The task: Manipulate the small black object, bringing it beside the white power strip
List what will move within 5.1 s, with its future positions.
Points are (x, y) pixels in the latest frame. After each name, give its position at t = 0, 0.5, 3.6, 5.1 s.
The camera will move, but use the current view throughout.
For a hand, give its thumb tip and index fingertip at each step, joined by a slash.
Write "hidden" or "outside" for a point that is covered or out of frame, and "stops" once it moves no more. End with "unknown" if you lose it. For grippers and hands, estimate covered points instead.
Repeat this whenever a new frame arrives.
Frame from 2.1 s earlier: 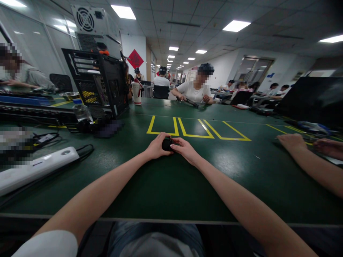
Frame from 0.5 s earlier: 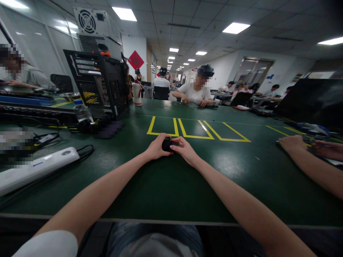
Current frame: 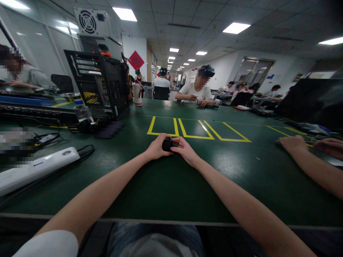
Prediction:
right hand: (172, 148)/(173, 141) (172, 149)/(172, 140) (230, 180)/(230, 176) (175, 146)/(176, 142)

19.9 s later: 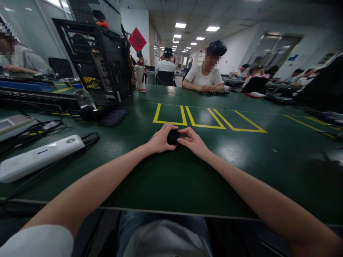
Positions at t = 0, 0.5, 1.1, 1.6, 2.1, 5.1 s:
small black computer mouse: (173, 138) (172, 138) (172, 138) (172, 137) (172, 138) (68, 169)
left hand: (176, 146)/(178, 130) (176, 146)/(178, 130) (175, 146)/(178, 130) (175, 146)/(178, 130) (175, 146)/(178, 130) (79, 173)/(85, 159)
right hand: (179, 141)/(179, 134) (179, 141)/(179, 134) (178, 141)/(179, 134) (178, 142)/(179, 134) (180, 145)/(177, 136) (241, 176)/(240, 171)

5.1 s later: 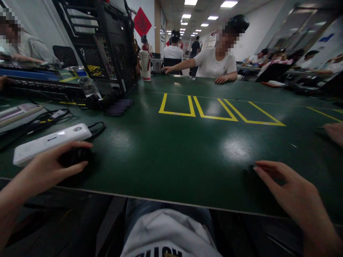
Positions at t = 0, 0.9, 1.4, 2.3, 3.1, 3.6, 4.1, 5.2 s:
small black computer mouse: (76, 156) (183, 124) stops
left hand: (87, 160)/(93, 147) (187, 134)/(191, 116) stops
right hand: (255, 170)/(254, 165) (189, 124)/(187, 121) (190, 125)/(189, 122) (188, 123)/(187, 122) (188, 123)/(187, 122) (188, 123)/(188, 121) stops

